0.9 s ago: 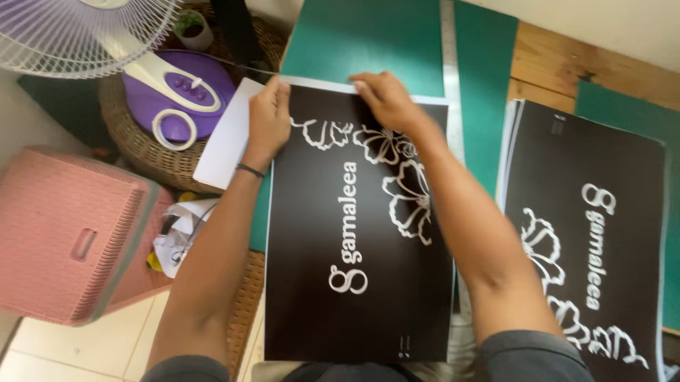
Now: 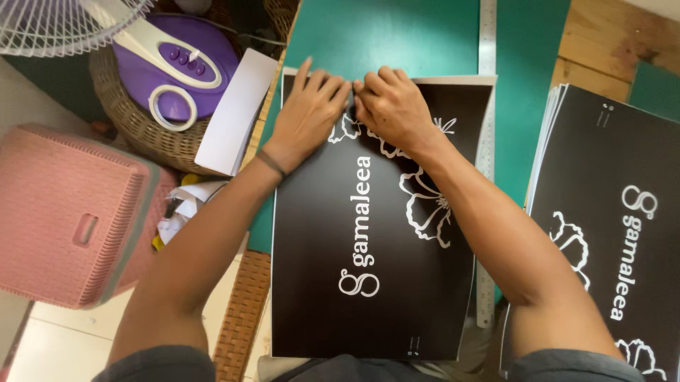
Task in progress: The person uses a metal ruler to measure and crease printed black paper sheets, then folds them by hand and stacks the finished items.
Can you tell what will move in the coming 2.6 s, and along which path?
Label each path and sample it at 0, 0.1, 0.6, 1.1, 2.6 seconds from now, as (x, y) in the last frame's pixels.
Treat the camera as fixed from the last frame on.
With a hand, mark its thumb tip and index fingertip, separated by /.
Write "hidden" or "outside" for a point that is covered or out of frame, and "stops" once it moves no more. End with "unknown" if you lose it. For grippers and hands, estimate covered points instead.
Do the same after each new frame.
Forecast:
left hand: (341, 98)/(341, 82) (344, 107)/(341, 80) (343, 116)/(341, 87) (342, 116)/(337, 87) (319, 116)/(302, 86)
right hand: (358, 95)/(359, 85) (361, 99)/(357, 81) (373, 102)/(364, 88) (393, 105)/(383, 89) (442, 107)/(447, 95)

